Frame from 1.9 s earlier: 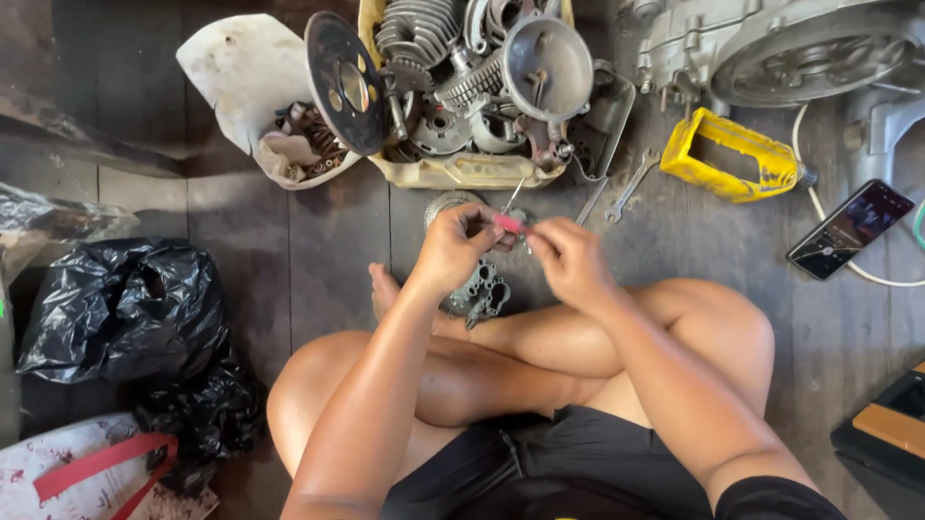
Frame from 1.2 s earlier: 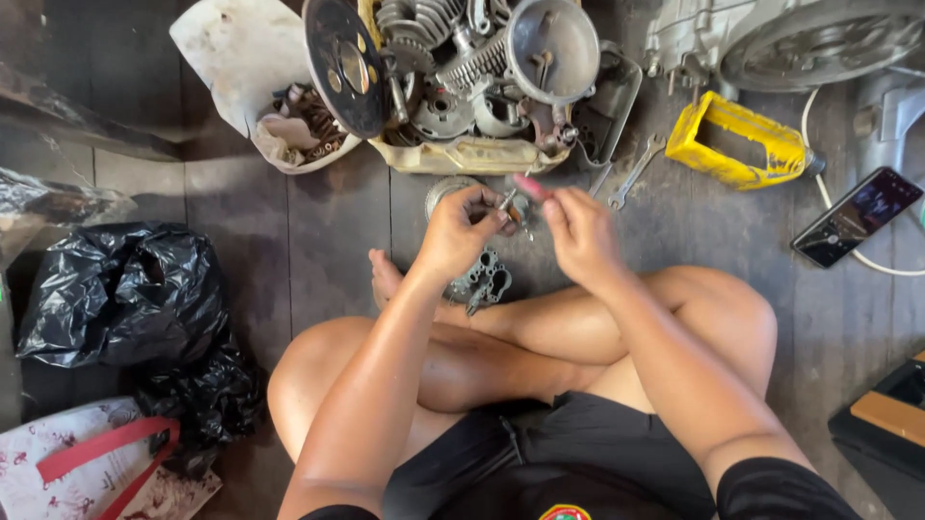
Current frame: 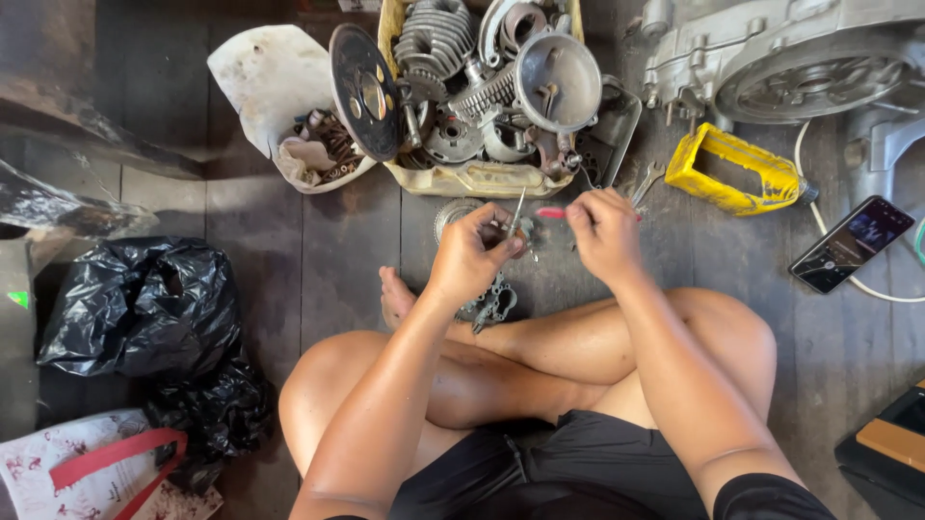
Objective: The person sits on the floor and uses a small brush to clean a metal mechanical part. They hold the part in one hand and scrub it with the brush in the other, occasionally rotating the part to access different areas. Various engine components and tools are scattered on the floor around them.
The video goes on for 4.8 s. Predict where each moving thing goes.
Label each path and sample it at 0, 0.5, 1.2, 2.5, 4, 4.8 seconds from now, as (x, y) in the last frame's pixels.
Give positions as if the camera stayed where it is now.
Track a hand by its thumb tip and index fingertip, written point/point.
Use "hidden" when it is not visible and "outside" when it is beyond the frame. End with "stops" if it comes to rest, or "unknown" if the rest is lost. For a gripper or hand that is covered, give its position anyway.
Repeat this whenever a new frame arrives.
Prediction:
small pink brush: (554, 214) (526, 236) (552, 208) (596, 214) (552, 238) (540, 220)
small metal part with thin rod: (512, 231) (529, 224) (516, 230) (522, 237) (521, 249) (517, 232)
right hand: (570, 201)/(573, 224) (536, 226)/(551, 236) (566, 197)/(577, 215) (561, 225)/(560, 219) (525, 253)/(547, 255) (554, 219)/(547, 226)

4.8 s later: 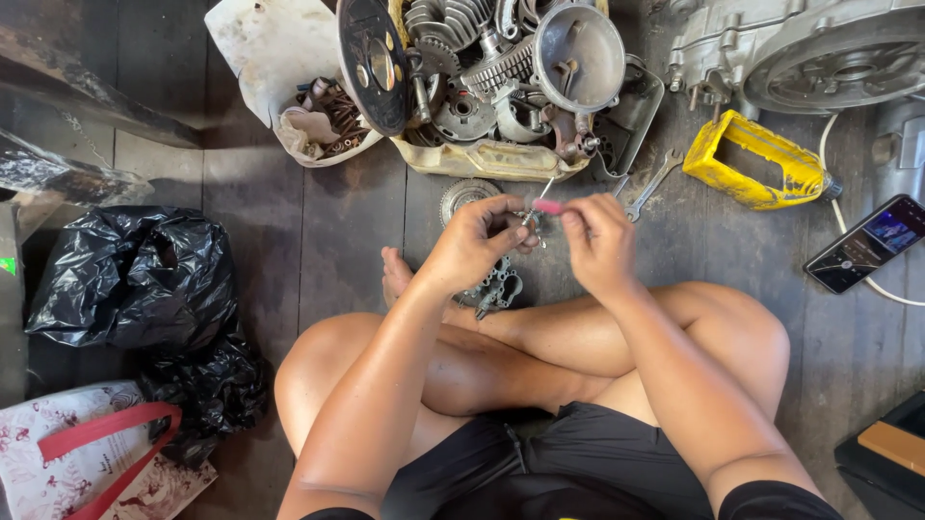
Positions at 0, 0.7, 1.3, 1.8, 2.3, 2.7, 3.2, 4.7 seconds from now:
right hand: (566, 206)/(557, 213) (562, 214)/(560, 228) (569, 211)/(566, 225) (576, 200)/(573, 214) (560, 220)/(560, 236) (574, 206)/(575, 223) (567, 217)/(571, 241) (567, 212)/(576, 238)

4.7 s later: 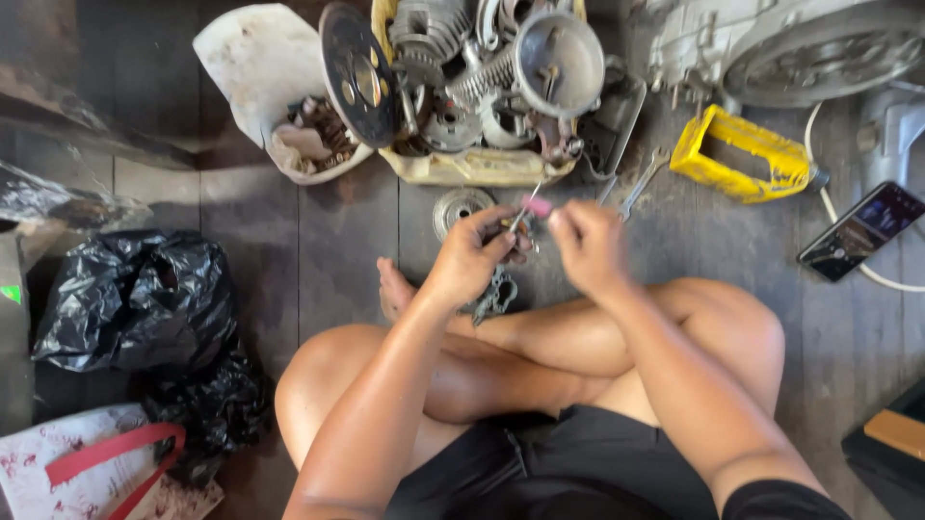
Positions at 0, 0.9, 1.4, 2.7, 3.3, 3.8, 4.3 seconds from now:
small pink brush: (542, 208) (532, 220) (544, 202) (528, 225) (540, 210) (527, 226) (538, 216)
right hand: (556, 215)/(566, 239) (543, 218)/(556, 245) (553, 205)/(568, 231) (537, 222)/(556, 245) (549, 211)/(571, 238) (535, 222)/(558, 249) (547, 216)/(565, 245)

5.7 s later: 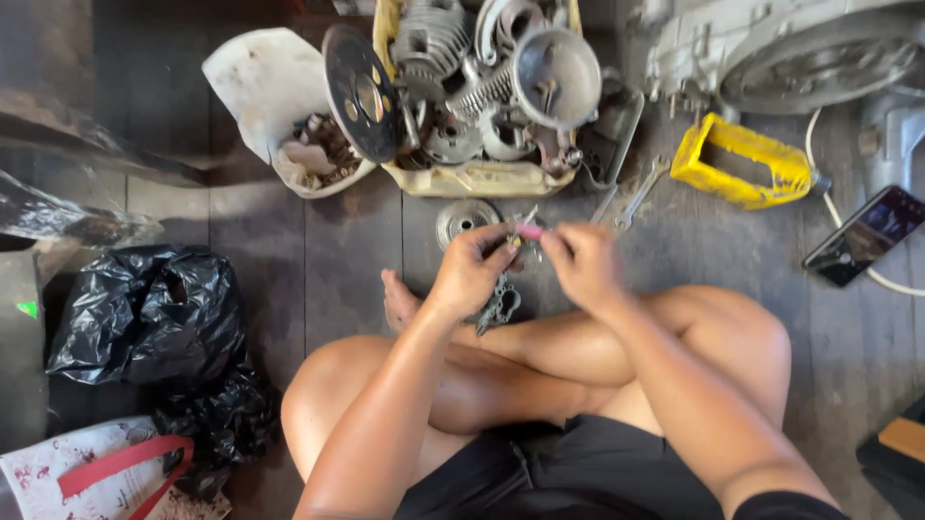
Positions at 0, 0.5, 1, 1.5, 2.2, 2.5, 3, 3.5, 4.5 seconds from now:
small pink brush: (532, 233) (552, 205) (546, 217) (532, 236) (539, 222) (541, 230) (543, 214) (542, 210) (527, 244)
left hand: (520, 252)/(524, 232) (504, 242)/(521, 225) (506, 246)/(522, 224) (510, 246)/(527, 221) (509, 247)/(519, 227) (513, 245)/(523, 228) (513, 246)/(519, 225) (513, 245)/(519, 223) (506, 244)/(514, 232)
right hand: (541, 232)/(567, 265) (564, 212)/(571, 241) (560, 224)/(570, 251) (544, 235)/(562, 267) (550, 225)/(571, 253) (549, 232)/(571, 263) (555, 221)/(576, 252) (552, 219)/(578, 249) (532, 246)/(556, 275)

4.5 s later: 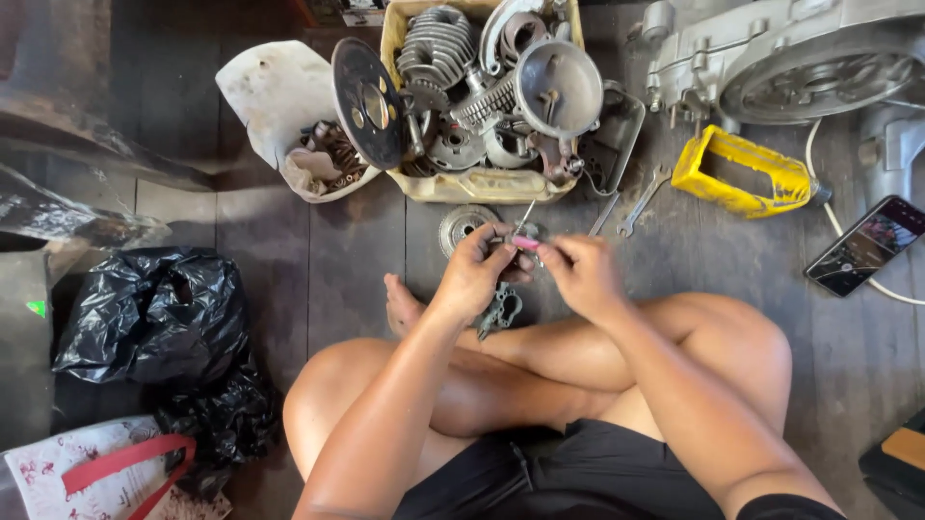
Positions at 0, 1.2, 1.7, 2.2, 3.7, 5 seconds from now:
small pink brush: (529, 244) (548, 209) (530, 233) (527, 241) (553, 202) (529, 239)
left hand: (509, 243)/(516, 232) (520, 247)/(525, 230) (521, 247)/(525, 241) (523, 253)/(525, 246) (520, 238)/(525, 250) (516, 247)/(524, 239)
right hand: (534, 245)/(557, 275) (560, 219)/(573, 246) (543, 235)/(564, 269) (536, 241)/(561, 275) (563, 210)/(580, 240) (534, 242)/(563, 274)

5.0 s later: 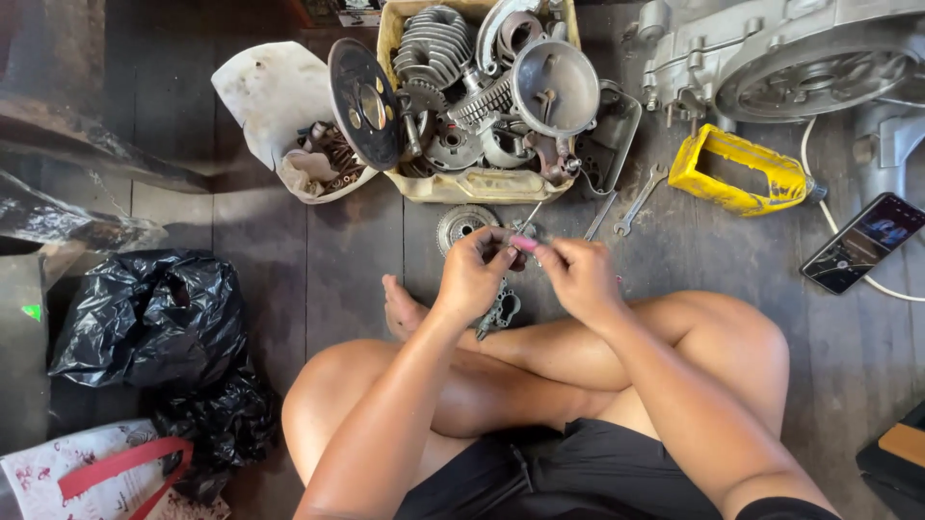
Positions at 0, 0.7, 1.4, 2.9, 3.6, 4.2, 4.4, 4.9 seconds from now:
small pink brush: (526, 244) (544, 217) (528, 242) (537, 236) (556, 214) (543, 227) (557, 198) (534, 229)
right hand: (531, 247)/(560, 279) (556, 226)/(571, 254) (538, 244)/(560, 280) (549, 241)/(566, 271) (569, 221)/(575, 254) (555, 231)/(568, 262) (570, 208)/(573, 241) (544, 235)/(561, 263)

